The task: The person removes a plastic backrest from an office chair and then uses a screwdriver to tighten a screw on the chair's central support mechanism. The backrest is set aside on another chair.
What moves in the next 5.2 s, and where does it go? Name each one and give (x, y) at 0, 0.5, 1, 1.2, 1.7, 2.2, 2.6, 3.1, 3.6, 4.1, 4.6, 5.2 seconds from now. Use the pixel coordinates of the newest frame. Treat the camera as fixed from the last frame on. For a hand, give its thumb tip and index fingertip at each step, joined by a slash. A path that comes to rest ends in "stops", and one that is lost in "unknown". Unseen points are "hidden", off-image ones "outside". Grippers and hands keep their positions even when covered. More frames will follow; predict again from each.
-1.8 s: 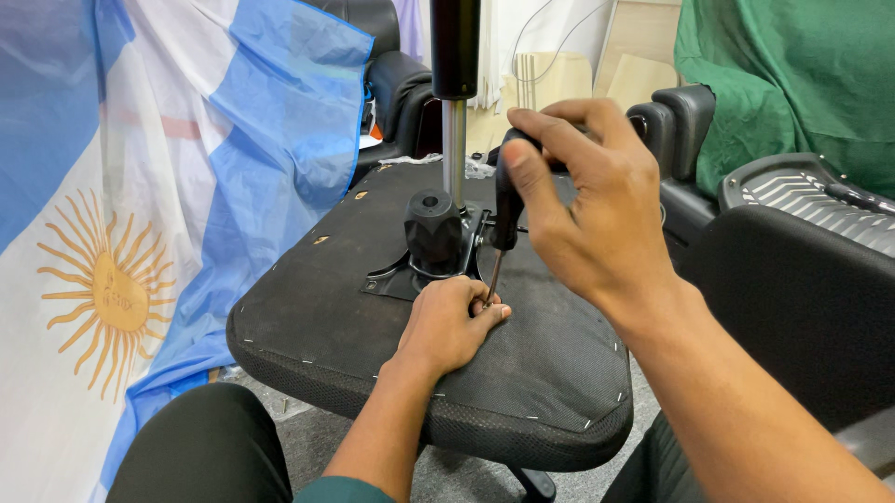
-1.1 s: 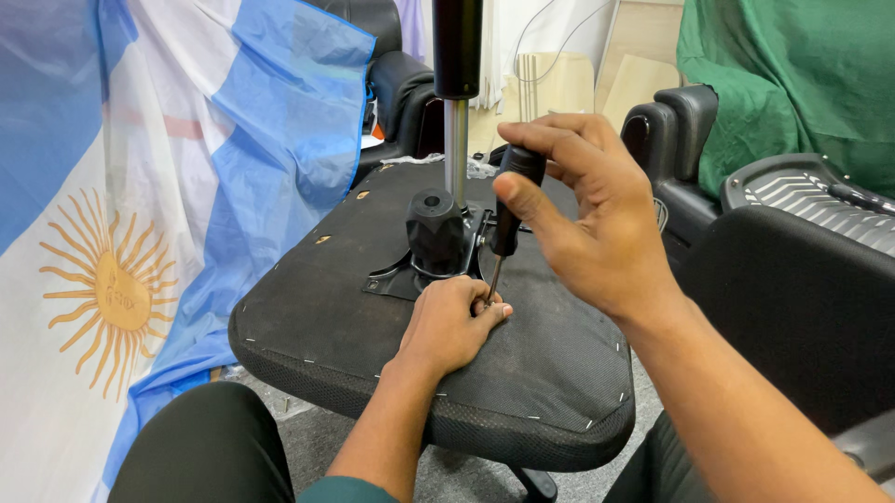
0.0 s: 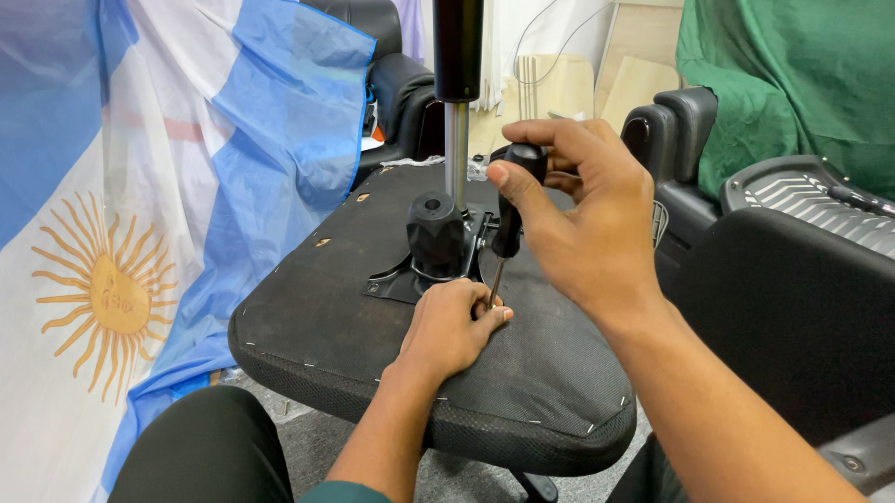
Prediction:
black-handled screwdriver: (509, 226) (496, 230) (500, 226) (499, 229) (493, 229) (497, 230) (498, 226) (511, 221) (498, 221) (496, 225) (494, 223) (486, 225)
right hand: (494, 164)/(504, 127) (494, 186)/(480, 140) (504, 175)/(490, 134) (478, 184)/(486, 133) (497, 178)/(478, 131) (485, 176)/(480, 140) (500, 179)/(485, 132) (507, 170)/(508, 133) (504, 171)/(489, 120) (477, 180)/(482, 139) (480, 166)/(476, 123) (480, 186)/(475, 134)

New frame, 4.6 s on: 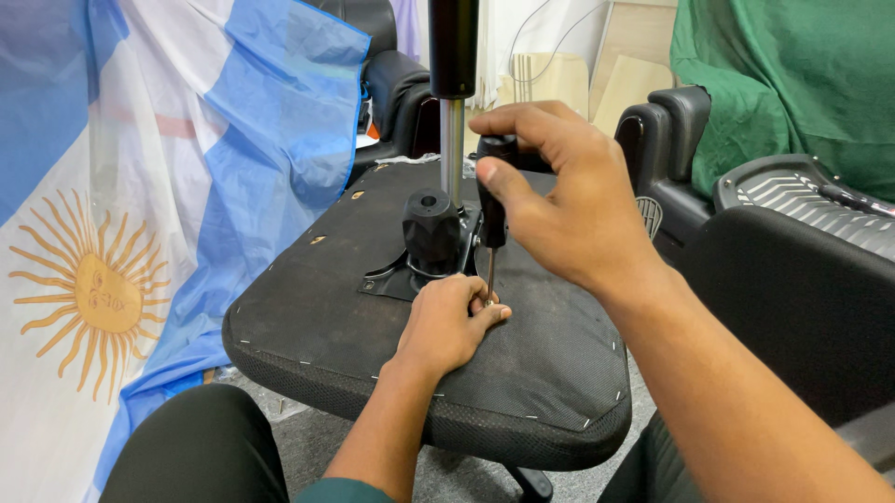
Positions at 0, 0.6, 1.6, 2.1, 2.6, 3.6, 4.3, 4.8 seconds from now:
right hand: (479, 162)/(476, 119) (480, 183)/(474, 130) (474, 172)/(484, 130) (491, 149)/(485, 111) (474, 169)/(475, 112) (495, 158)/(482, 109) (496, 158)/(492, 113) (478, 164)/(487, 111)

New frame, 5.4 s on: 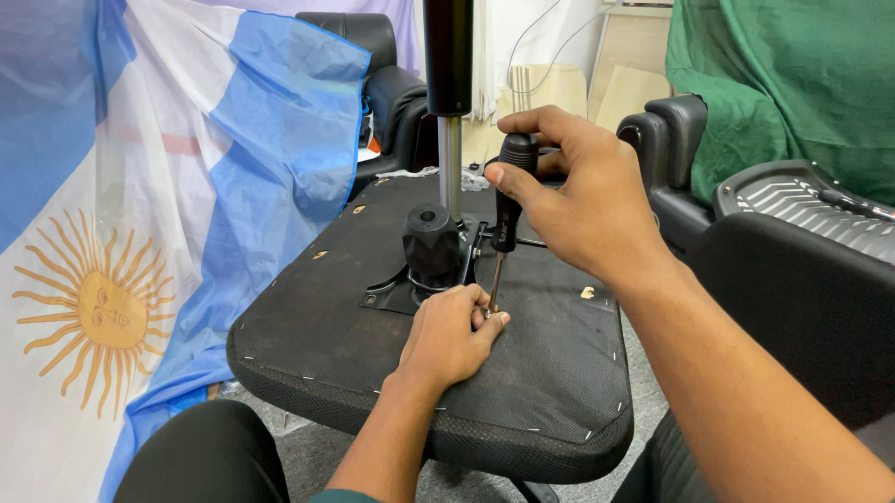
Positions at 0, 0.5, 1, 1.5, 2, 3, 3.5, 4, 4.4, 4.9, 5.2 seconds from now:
black-handled screwdriver: (506, 222) (499, 226) (499, 227) (489, 229) (496, 230) (498, 226) (490, 231) (485, 235) stops
right hand: (494, 176)/(507, 128) (499, 179)/(488, 136) (483, 176)/(493, 137) (486, 176)/(476, 128) (493, 177)/(482, 139) (495, 167)/(490, 124) (487, 183)/(472, 132) (465, 209)/(473, 152) (478, 196)/(453, 154) (470, 204)/(468, 152) (466, 203)/(462, 150)

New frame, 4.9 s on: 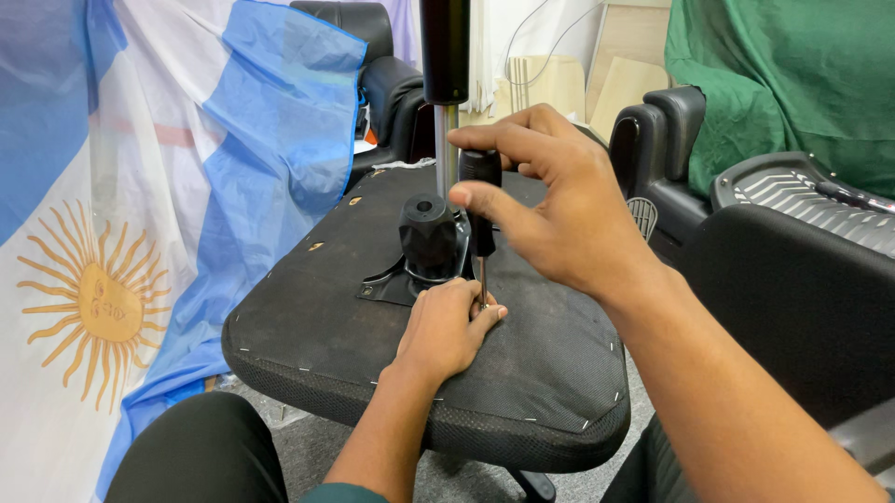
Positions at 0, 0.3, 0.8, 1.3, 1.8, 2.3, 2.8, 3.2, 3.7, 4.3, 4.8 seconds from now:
black-handled screwdriver: (481, 228) (479, 227) (475, 233) (477, 235) (483, 225) (497, 218) stops
right hand: (466, 197)/(465, 144) (462, 196)/(459, 143) (474, 200)/(439, 148) (456, 201)/(445, 145) (467, 189)/(465, 135) (497, 168)/(488, 135) (479, 165)/(485, 115) (482, 162)/(493, 114) (491, 171)/(487, 124) (491, 163)/(503, 114) (481, 168)/(491, 117)

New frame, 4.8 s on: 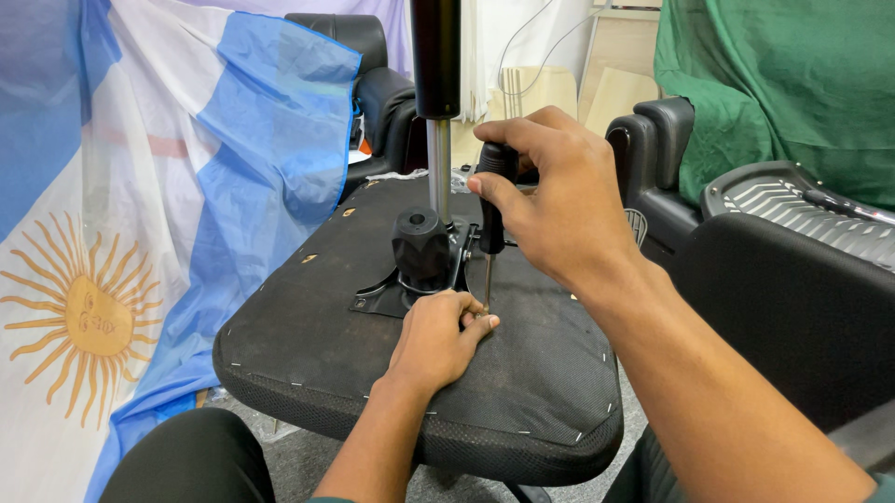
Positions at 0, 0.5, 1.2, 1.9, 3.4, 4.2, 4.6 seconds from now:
right hand: (471, 182)/(480, 132) (466, 181)/(482, 130) (456, 186)/(495, 136) (491, 180)/(489, 133) (458, 178)/(459, 140) (469, 181)/(456, 132) (464, 184)/(462, 134)

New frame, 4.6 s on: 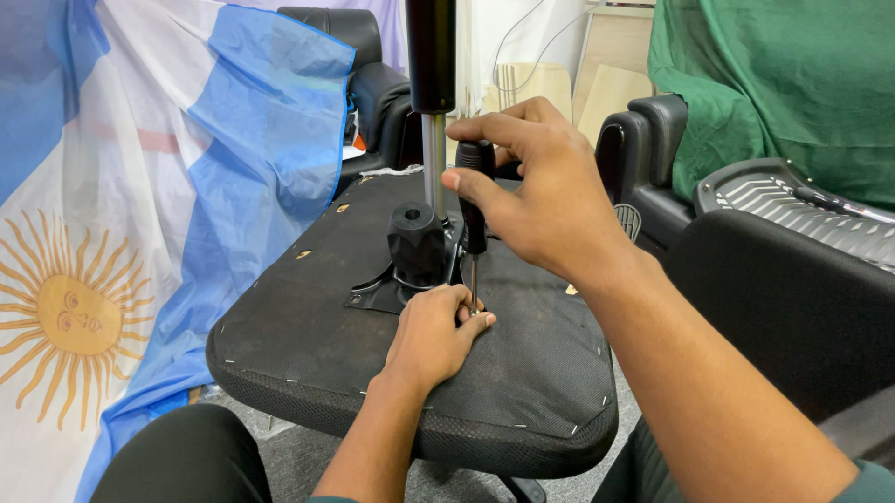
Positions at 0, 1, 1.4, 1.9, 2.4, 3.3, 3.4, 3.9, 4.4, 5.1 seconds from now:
right hand: (459, 179)/(457, 129) (474, 168)/(475, 127) (467, 170)/(458, 117) (456, 185)/(457, 123) (456, 171)/(442, 121) (472, 175)/(463, 131) (460, 166)/(452, 119) (461, 178)/(439, 123) (447, 192)/(448, 144) (467, 174)/(454, 129)

